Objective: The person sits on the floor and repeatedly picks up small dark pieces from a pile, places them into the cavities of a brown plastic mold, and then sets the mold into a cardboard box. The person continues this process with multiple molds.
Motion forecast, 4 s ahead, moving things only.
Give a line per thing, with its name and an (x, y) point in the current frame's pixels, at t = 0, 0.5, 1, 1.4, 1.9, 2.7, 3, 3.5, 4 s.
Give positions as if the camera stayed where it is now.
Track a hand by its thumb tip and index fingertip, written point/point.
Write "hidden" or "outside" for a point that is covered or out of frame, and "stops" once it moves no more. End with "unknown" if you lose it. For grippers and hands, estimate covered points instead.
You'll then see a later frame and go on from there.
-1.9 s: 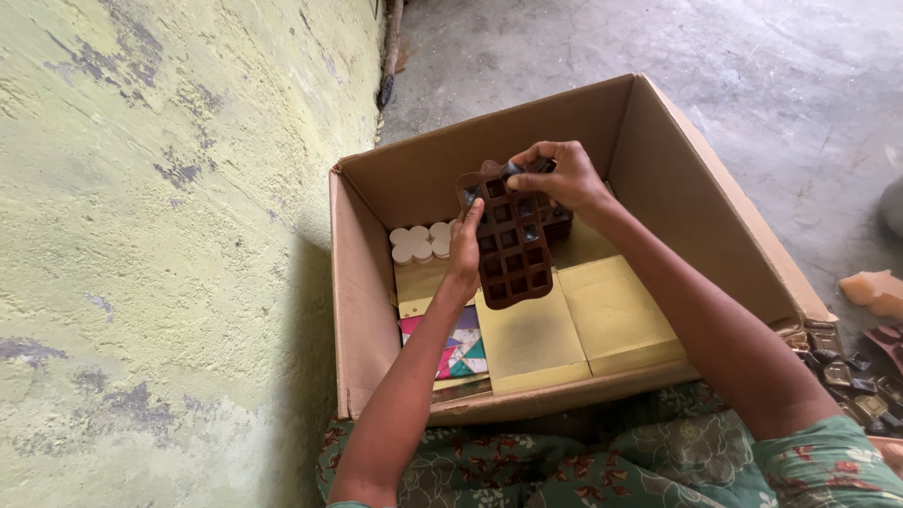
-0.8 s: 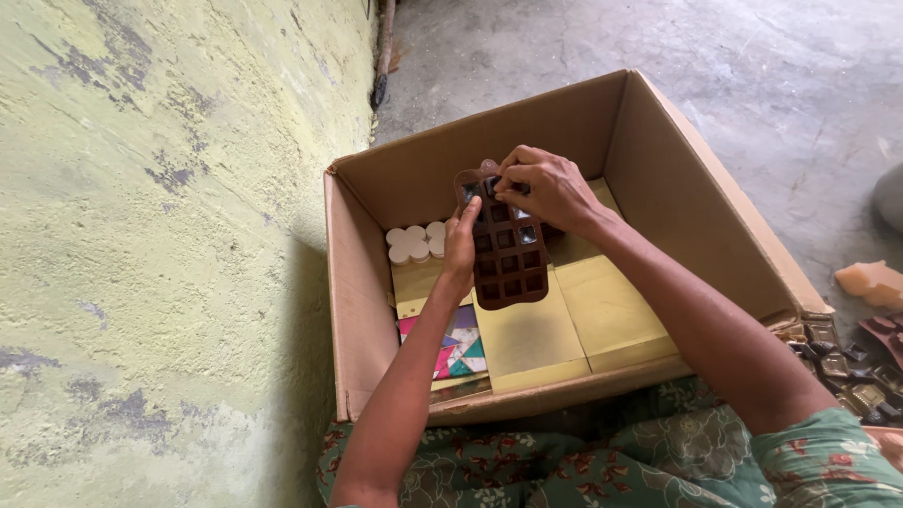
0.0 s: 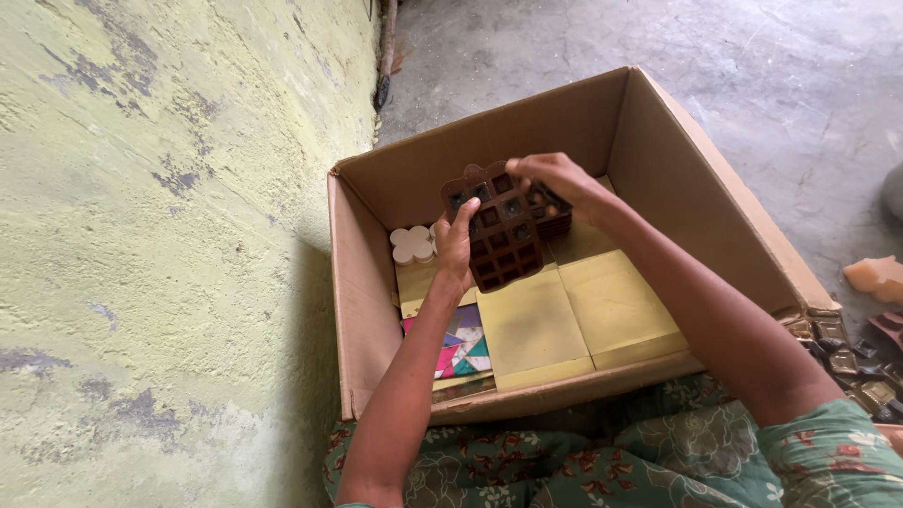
brown mold with square cavities: (494, 226) (482, 225) (490, 230) (490, 230) (493, 230) (495, 233) (496, 236) (514, 223) (498, 223)
handful of small dark pieces: (539, 183) (559, 183) (550, 188) (551, 191) (538, 188) (530, 188) (530, 188) (554, 186) (567, 177)
left hand: (476, 201)/(483, 200) (467, 199)/(461, 195) (473, 201)/(472, 199) (473, 199)/(471, 196) (476, 198)/(475, 197) (484, 199)/(482, 194) (485, 199)/(484, 196) (493, 209)/(492, 197) (485, 209)/(483, 199)
right hand: (517, 166)/(514, 181) (541, 153)/(534, 168) (529, 156)/(517, 176) (524, 170)/(512, 173) (516, 184)/(511, 180) (514, 194)/(519, 192) (513, 194)/(521, 194) (524, 171)/(524, 168) (556, 153)/(539, 151)

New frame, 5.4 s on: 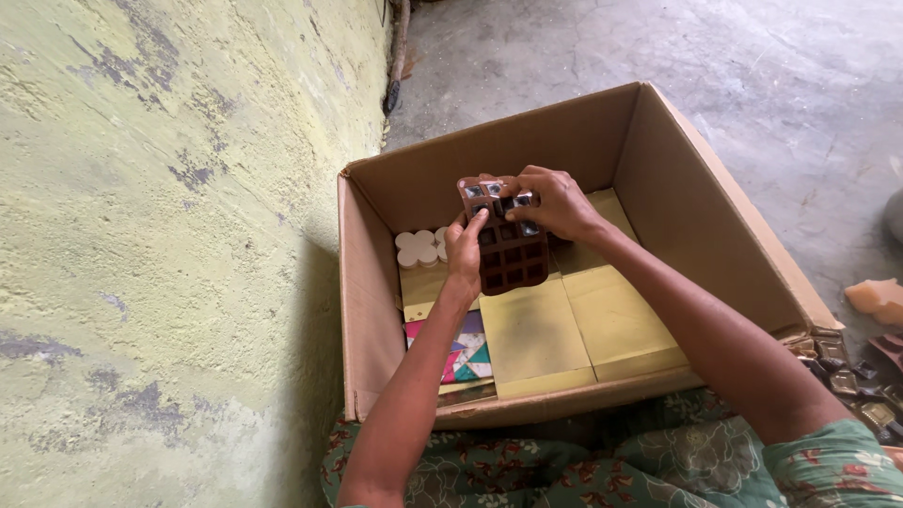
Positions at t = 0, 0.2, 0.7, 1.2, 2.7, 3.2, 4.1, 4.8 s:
brown mold with square cavities: (505, 234) (505, 233) (505, 231) (502, 221) (507, 201) (497, 194) stops
left hand: (482, 210)/(491, 202) (483, 208)/(491, 201) (478, 208)/(488, 202) (495, 210)/(485, 200) (489, 181)/(486, 171) (483, 174)/(478, 162) (484, 180)/(475, 170) (483, 183)/(470, 171)
right hand: (511, 218)/(508, 194) (510, 219)/(505, 194) (508, 205)/(508, 184) (519, 195)/(526, 195) (549, 146)/(529, 156) (549, 153)/(531, 160) (513, 191)/(520, 185) (511, 188)/(524, 187)

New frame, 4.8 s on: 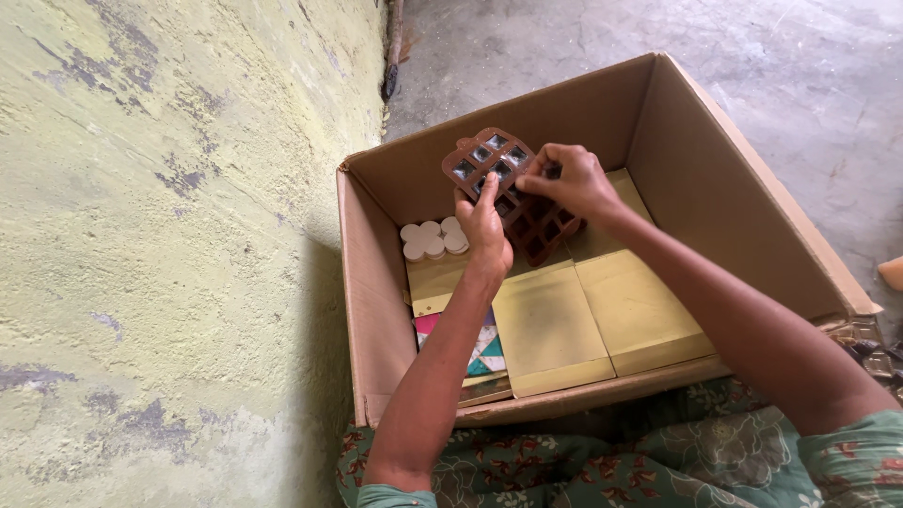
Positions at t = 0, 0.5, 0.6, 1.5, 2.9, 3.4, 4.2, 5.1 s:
brown mold with square cavities: (509, 193) (502, 191) (502, 191) (509, 186) (494, 177) (491, 177) (492, 177) (501, 179)
handful of small dark pieces: (550, 172) (555, 181) (553, 185) (535, 186) (569, 139) (560, 151) (536, 173) hidden
left hand: (491, 176)/(477, 164) (477, 172)/(473, 165) (478, 171)/(475, 164) (483, 171)/(487, 159) (484, 164)/(461, 148) (485, 163)/(469, 151) (494, 166)/(460, 149) (497, 166)/(470, 147)
right hand: (522, 180)/(535, 177) (543, 168)/(526, 157) (534, 168)/(519, 170) (510, 202)/(509, 185) (573, 124)/(555, 128) (559, 154)/(547, 145) (540, 180)/(534, 163) (538, 180)/(533, 162)

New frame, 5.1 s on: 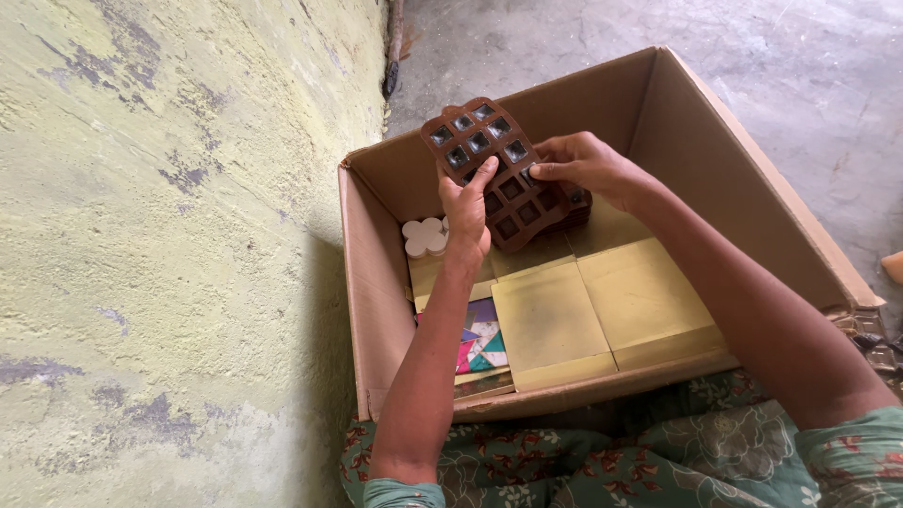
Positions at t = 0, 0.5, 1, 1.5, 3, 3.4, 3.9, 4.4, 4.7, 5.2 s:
brown mold with square cavities: (497, 172) (503, 176) (482, 161) (502, 178) (494, 181) (497, 180) (494, 182) (515, 182) (520, 180) (504, 186)
handful of small dark pieces: hidden hidden hidden hidden outside outside outside outside (708, 124) (567, 156)
left hand: (492, 160)/(464, 142) (517, 177)/(489, 149) (492, 170)/(479, 145) (510, 188)/(493, 154) (500, 190)/(483, 156) (503, 189)/(486, 154) (501, 190)/(485, 157) (509, 180)/(496, 166) (509, 170)/(488, 166) (490, 168)/(478, 160)
right hand: (533, 172)/(528, 155) (557, 150)/(561, 129) outside outside outside outside outside outside (721, 94)/(710, 98) (547, 171)/(549, 159)

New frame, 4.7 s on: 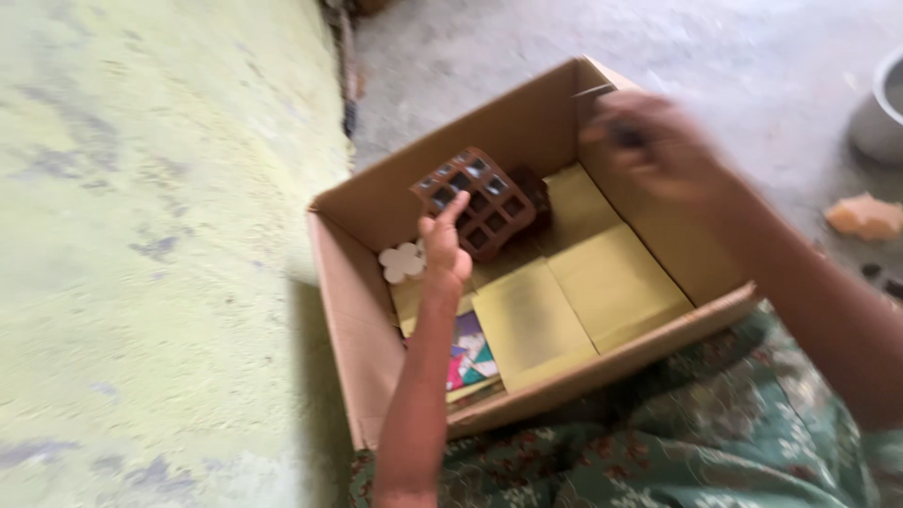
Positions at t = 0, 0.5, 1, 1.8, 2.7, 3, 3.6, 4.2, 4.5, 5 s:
brown mold with square cavities: (474, 202) (462, 209) (467, 206) (470, 215) (476, 207) (470, 205) (477, 213) (489, 218) (490, 215) (489, 203)
handful of small dark pieces: (624, 134) (512, 176) (477, 197) hidden (511, 170) (499, 174) (490, 189) (491, 200) (489, 197) (511, 169)
left hand: (462, 195)/(444, 193) (446, 195)/(436, 189) (457, 189)/(454, 187) (457, 196)/(454, 198) (466, 200)/(455, 197) (448, 191)/(450, 188) (440, 195)/(459, 193) (455, 196)/(478, 190) (456, 193)/(483, 188) (473, 191)/(479, 188)
right hand: (628, 108)/(621, 111) (496, 191)/(496, 180) (486, 206)/(478, 201) (489, 213)/(481, 205) (501, 176)/(490, 170) (501, 172)/(485, 166) (479, 195)/(471, 186) (484, 200)/(472, 191) (481, 200)/(474, 190) (492, 153)/(489, 158)

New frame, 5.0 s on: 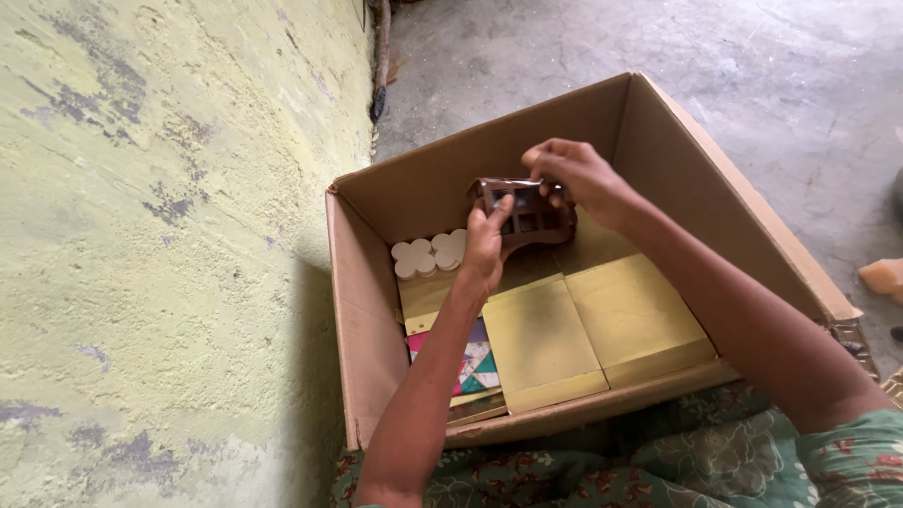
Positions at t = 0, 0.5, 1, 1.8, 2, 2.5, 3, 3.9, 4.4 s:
brown mold with square cavities: (519, 212) (494, 207) (485, 203) (487, 207) (487, 207) (482, 207) (484, 207) (480, 212) (472, 202)
handful of small dark pieces: (550, 181) (552, 181) (531, 191) (541, 190) (541, 190) (542, 178) (518, 187) (500, 214) hidden
left hand: (506, 196)/(510, 194) (485, 191)/(474, 182) (479, 188)/(463, 180) (485, 189)/(477, 185) (485, 190)/(479, 186) (474, 188)/(464, 184) (478, 188)/(473, 186) (471, 187)/(477, 187) (449, 188)/(459, 192)
right hand: (534, 161)/(528, 166) (547, 164)/(528, 159) (526, 187)/(519, 183) (517, 202)/(517, 191) (518, 203)/(522, 194) (536, 185)/(528, 171) (527, 184)/(512, 177) (509, 233)/(488, 204) (506, 256)/(497, 235)

